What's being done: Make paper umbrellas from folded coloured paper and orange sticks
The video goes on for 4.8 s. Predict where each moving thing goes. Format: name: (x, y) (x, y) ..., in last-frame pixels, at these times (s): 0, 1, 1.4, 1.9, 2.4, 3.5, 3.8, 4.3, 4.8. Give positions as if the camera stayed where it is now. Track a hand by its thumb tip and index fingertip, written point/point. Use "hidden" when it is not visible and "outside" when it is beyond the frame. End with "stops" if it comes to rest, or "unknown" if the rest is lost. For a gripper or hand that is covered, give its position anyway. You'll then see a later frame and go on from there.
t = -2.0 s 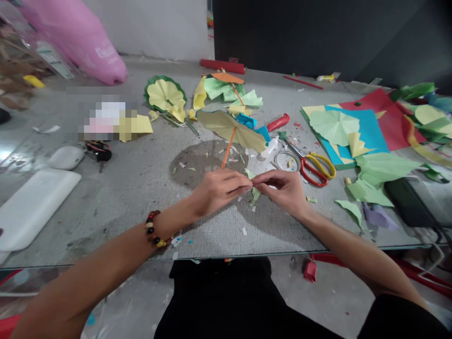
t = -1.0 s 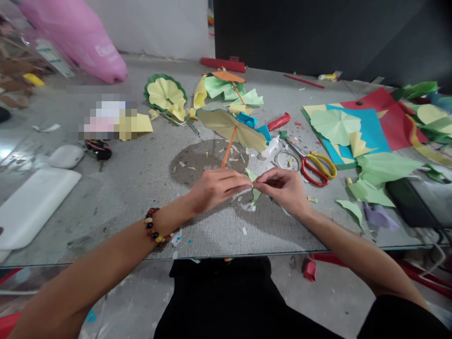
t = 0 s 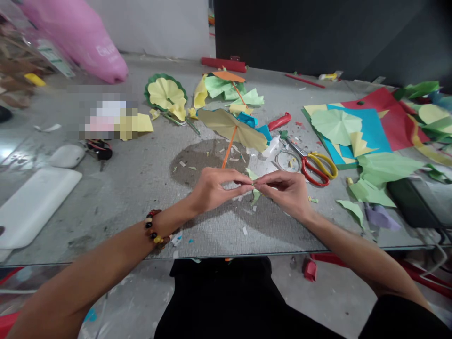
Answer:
small pale green paper strip: (253, 184) (258, 198) (263, 202) (258, 192) stops
left hand: (253, 190)/(252, 185) (253, 203)/(259, 200) (256, 208)/(261, 206) (254, 202)/(258, 200) (254, 195)/(257, 192) (247, 200)/(259, 195) (247, 200)/(257, 197) (248, 200)/(258, 196) (247, 199)/(259, 200)
right hand: (256, 186)/(256, 184) (257, 200)/(262, 196) (266, 205)/(266, 200) (258, 194)/(262, 190) (258, 188)/(263, 186) (258, 193)/(259, 189) (260, 199)/(259, 196) (259, 193)/(265, 188) (258, 193)/(264, 187)

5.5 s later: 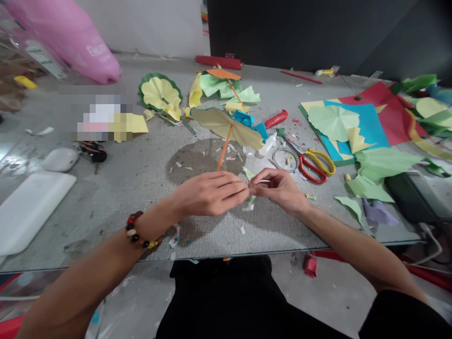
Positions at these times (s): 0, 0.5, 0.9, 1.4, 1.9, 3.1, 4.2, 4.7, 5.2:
small pale green paper strip: (254, 185) (254, 187) (254, 185) (248, 188) (246, 191) (250, 186) (249, 186) (248, 183) (250, 180)
left hand: (241, 196)/(246, 195) (240, 197)/(245, 197) (241, 194)/(243, 193) (240, 192)/(241, 194) (240, 194)/(241, 196) (239, 193)/(249, 193) (240, 195)/(246, 198) (243, 192)/(248, 190) (248, 186)/(252, 178)

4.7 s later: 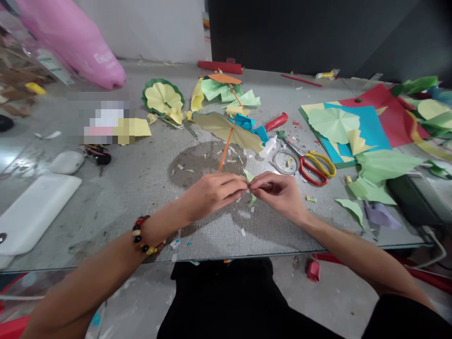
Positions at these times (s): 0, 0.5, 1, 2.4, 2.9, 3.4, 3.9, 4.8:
blue and yellow paper umbrella with orange stick: (230, 132) (230, 132) (230, 132) (230, 133) (266, 145) (263, 145) (261, 142) (277, 152)
small pale green paper strip: (249, 186) (250, 182) (252, 183) (248, 178) (253, 178) stops
left hand: (244, 194)/(248, 192) (248, 188)/(252, 181) (248, 190)/(254, 182) (227, 171)/(222, 178) (249, 187)/(248, 194) (250, 189)/(247, 192) (252, 188)/(250, 189) (255, 186)/(252, 195)
right hand: (253, 191)/(251, 188) (256, 190)/(255, 188) (256, 189)/(257, 187) (251, 181)/(248, 179) (251, 179)/(245, 178) (253, 178)/(246, 179) (250, 187)/(246, 176) (255, 182)/(250, 184)

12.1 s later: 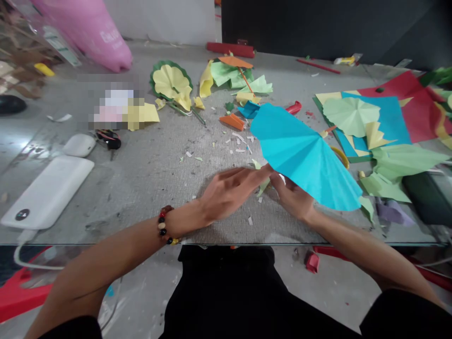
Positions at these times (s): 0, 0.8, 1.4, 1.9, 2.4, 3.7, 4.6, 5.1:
blue and yellow paper umbrella with orange stick: (304, 155) (306, 152) (310, 165) (298, 132) (294, 147) (298, 150) (281, 142) (275, 148)
small pale green paper strip: hidden (270, 175) (269, 173) (269, 172) (285, 161) hidden (278, 149) (273, 151)
left hand: (258, 181)/(273, 172) (264, 183)/(263, 151) (265, 188)/(266, 183) (267, 184)/(263, 147) (270, 195)/(270, 154) (270, 197)/(274, 181) (266, 191)/(278, 184) (267, 201)/(282, 200)

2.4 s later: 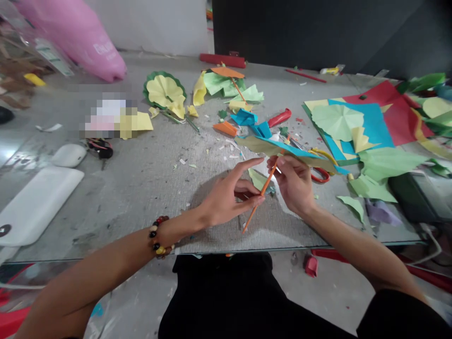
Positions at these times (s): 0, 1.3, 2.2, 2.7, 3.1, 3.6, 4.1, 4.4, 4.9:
blue and yellow paper umbrella with orange stick: (284, 153) (287, 156) (271, 149) (266, 155) (266, 160) (233, 168) (227, 174) (226, 175) (228, 179)
small pale green paper strip: (276, 167) hidden (268, 155) (264, 158) (265, 160) hidden hidden hidden hidden
left hand: (263, 201)/(261, 161) (263, 203)/(266, 187) (258, 197)/(269, 190) (260, 207)/(273, 206) (257, 217)/(277, 217) (238, 141)/(238, 135) (232, 162)/(232, 154) (225, 163)/(227, 158) (228, 163)/(230, 158)
right hand: (277, 160)/(275, 163) (287, 153)/(279, 158) (268, 160)/(255, 166) (270, 160)/(254, 162) (269, 161)/(252, 166) (278, 179)/(263, 183) (287, 149)/(278, 131) (277, 146)/(263, 141) (280, 138)/(283, 125)

